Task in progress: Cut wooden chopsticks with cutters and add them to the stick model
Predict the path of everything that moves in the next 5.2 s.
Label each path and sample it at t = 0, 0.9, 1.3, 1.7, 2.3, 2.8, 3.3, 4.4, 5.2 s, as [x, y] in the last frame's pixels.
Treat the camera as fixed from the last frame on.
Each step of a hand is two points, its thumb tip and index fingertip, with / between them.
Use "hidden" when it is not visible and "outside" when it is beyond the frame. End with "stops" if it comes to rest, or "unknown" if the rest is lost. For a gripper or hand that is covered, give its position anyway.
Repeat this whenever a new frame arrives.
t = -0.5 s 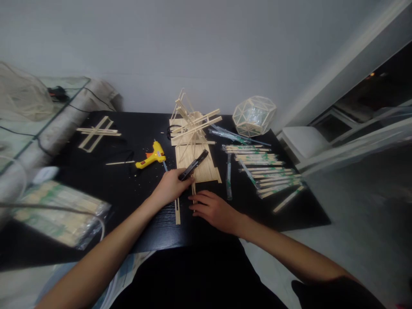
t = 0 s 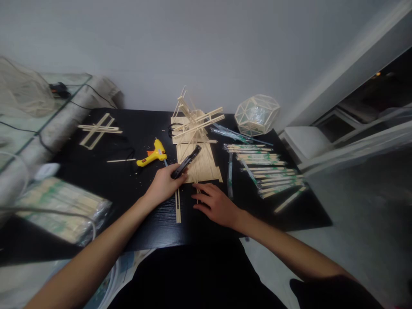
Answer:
black cutters: [187, 161] [194, 174] [193, 171] [191, 170] [191, 170] [190, 170] [187, 167] stops
empty clear chopstick wrapper: [250, 173] [250, 173] [250, 173] [250, 173] [250, 173] [250, 173] hidden [256, 163] [243, 189]
left hand: [187, 175]/[186, 173] [182, 182]/[183, 176] [182, 180]/[182, 176] [182, 179]/[182, 175] [181, 178]/[182, 174] [181, 179]/[182, 175] [180, 176]/[181, 173] stops
right hand: [194, 206]/[191, 198] [196, 204]/[193, 190] [197, 203]/[194, 187] [197, 202]/[192, 186] [196, 202]/[192, 189] [197, 204]/[194, 190] [226, 171]/[222, 165] [259, 163]/[254, 162] unknown

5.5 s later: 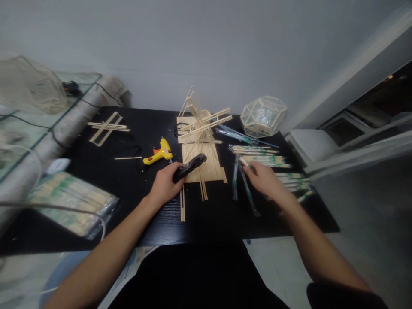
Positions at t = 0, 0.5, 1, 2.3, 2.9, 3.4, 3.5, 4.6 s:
empty clear chopstick wrapper: [235, 178] [238, 177] [234, 134] hidden hidden hidden hidden hidden
empty clear chopstick wrapper: [248, 191] [248, 196] [241, 169] hidden hidden hidden hidden hidden
clear chopstick wrapper with green print: [248, 167] [238, 172] [253, 133] [253, 140] [241, 157] [242, 158] [242, 157] [211, 189]
left hand: [184, 174]/[186, 170] [183, 174]/[185, 169] [183, 175]/[185, 169] [183, 177]/[187, 170] [184, 177]/[187, 171] [183, 177]/[187, 170] [183, 176]/[187, 170] [192, 174]/[189, 178]
right hand: [245, 166]/[247, 170] [237, 177]/[241, 178] [254, 138]/[254, 138] [251, 131]/[246, 130] [249, 145]/[244, 145] [245, 150]/[239, 150] [244, 150]/[239, 149] [204, 185]/[209, 194]

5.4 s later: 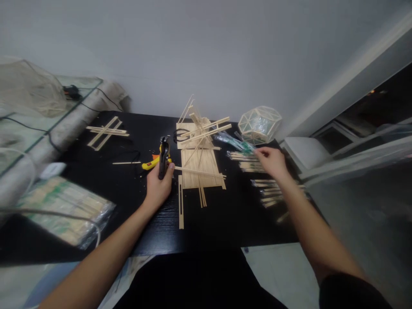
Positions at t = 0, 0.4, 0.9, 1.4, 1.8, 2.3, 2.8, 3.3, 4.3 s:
black cutters: [163, 158] [169, 161] [179, 168] [188, 173] [189, 174] [186, 172] [190, 174] stops
clear chopstick wrapper with green print: [245, 147] [233, 141] [231, 144] [231, 144] [231, 144] [231, 144] [231, 144] hidden hidden
bare wooden chopstick: [200, 172] [203, 176] [203, 184] [239, 170] [234, 170] [236, 174] stops
bare wooden chopstick: [200, 174] [203, 179] [203, 187] [237, 172] [232, 170] [243, 174] [218, 180] [204, 170] [203, 170]
left hand: [173, 165]/[172, 171] [177, 168]/[175, 172] [185, 175]/[182, 180] [188, 180]/[184, 184] [187, 180]/[186, 182] [187, 179]/[185, 180] [187, 180]/[188, 174] [186, 180]/[187, 173] [185, 182]/[184, 182]
right hand: [255, 152]/[253, 154] [241, 147]/[240, 143] [218, 196]/[216, 197] [248, 184]/[251, 188] [243, 183]/[243, 184] [237, 173]/[238, 172] [215, 176]/[220, 183] [199, 169]/[201, 173] [198, 169]/[201, 178]

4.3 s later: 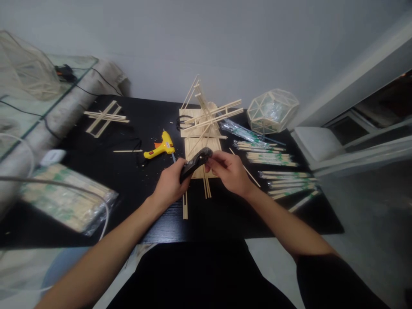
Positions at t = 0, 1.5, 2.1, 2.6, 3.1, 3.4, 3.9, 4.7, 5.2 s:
black cutters: [196, 163] [198, 164] [199, 165] [202, 170] [195, 166] [186, 161] [186, 165] [187, 165] [184, 160]
bare wooden chopstick: [210, 160] [211, 165] [225, 166] [214, 174] [281, 134] [269, 155] [202, 179] [195, 176] [190, 178]
left hand: [189, 172]/[188, 171] [189, 174]/[187, 175] [185, 175]/[184, 173] [186, 180]/[185, 176] [183, 175]/[183, 173] [185, 168]/[181, 171] [195, 175]/[191, 181] stops
right hand: [204, 159]/[207, 168] [207, 162]/[206, 170] [218, 168]/[218, 169] [215, 174]/[210, 174] [287, 105]/[278, 107] [266, 131]/[258, 132] [218, 160]/[218, 164] [210, 174]/[208, 168] [207, 175]/[204, 166]

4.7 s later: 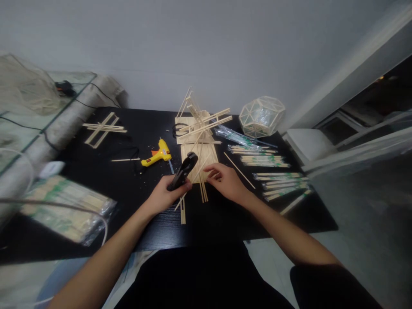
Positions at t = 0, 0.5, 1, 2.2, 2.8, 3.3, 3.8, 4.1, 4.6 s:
black cutters: [183, 171] [180, 166] [180, 167] [198, 154] [217, 170] [224, 179] [224, 183] [223, 183] [221, 188]
short wooden stick: [202, 191] [202, 191] [201, 190] [204, 203] stops
bare wooden chopstick: [191, 181] [187, 184] [187, 183] [211, 182] hidden hidden hidden hidden hidden
left hand: [192, 185]/[188, 188] [192, 182]/[187, 186] [191, 182]/[186, 186] [210, 173]/[206, 173] [210, 181]/[213, 176] [202, 184]/[216, 176] [204, 187]/[216, 180] [201, 187]/[214, 181] [200, 189]/[214, 183]
right hand: [206, 178]/[204, 173] [203, 180]/[200, 171] [204, 179]/[200, 173] [210, 188]/[208, 186] [211, 185]/[210, 185] [211, 186]/[209, 185] [213, 187]/[210, 187] [211, 188]/[212, 191] [216, 189]/[218, 196]

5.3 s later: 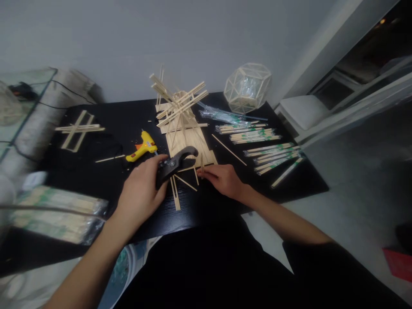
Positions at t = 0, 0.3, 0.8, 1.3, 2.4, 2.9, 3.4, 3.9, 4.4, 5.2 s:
black cutters: [176, 164] [189, 169] [194, 170] [193, 170] [187, 165] [187, 165] [189, 165] [187, 169] stops
bare wooden chopstick: [202, 165] [201, 161] [200, 160] [198, 160] [207, 177] [219, 156] [224, 162] [209, 183] [205, 183] [210, 180]
left hand: [166, 177]/[167, 159] [173, 181]/[176, 163] [174, 180]/[179, 164] [164, 181]/[173, 174] [185, 170]/[177, 176] [185, 171]/[178, 179] [185, 171]/[176, 179] [185, 176]/[178, 180] [188, 176]/[177, 183] [188, 175]/[173, 181]
right hand: [199, 176]/[195, 175] [200, 175]/[198, 177] [201, 175]/[199, 176] [200, 175]/[198, 176] [207, 162]/[205, 165] [196, 167]/[195, 175] [195, 166]/[194, 173] [193, 172]/[196, 182] [197, 174]/[194, 165] [200, 160]/[202, 163]

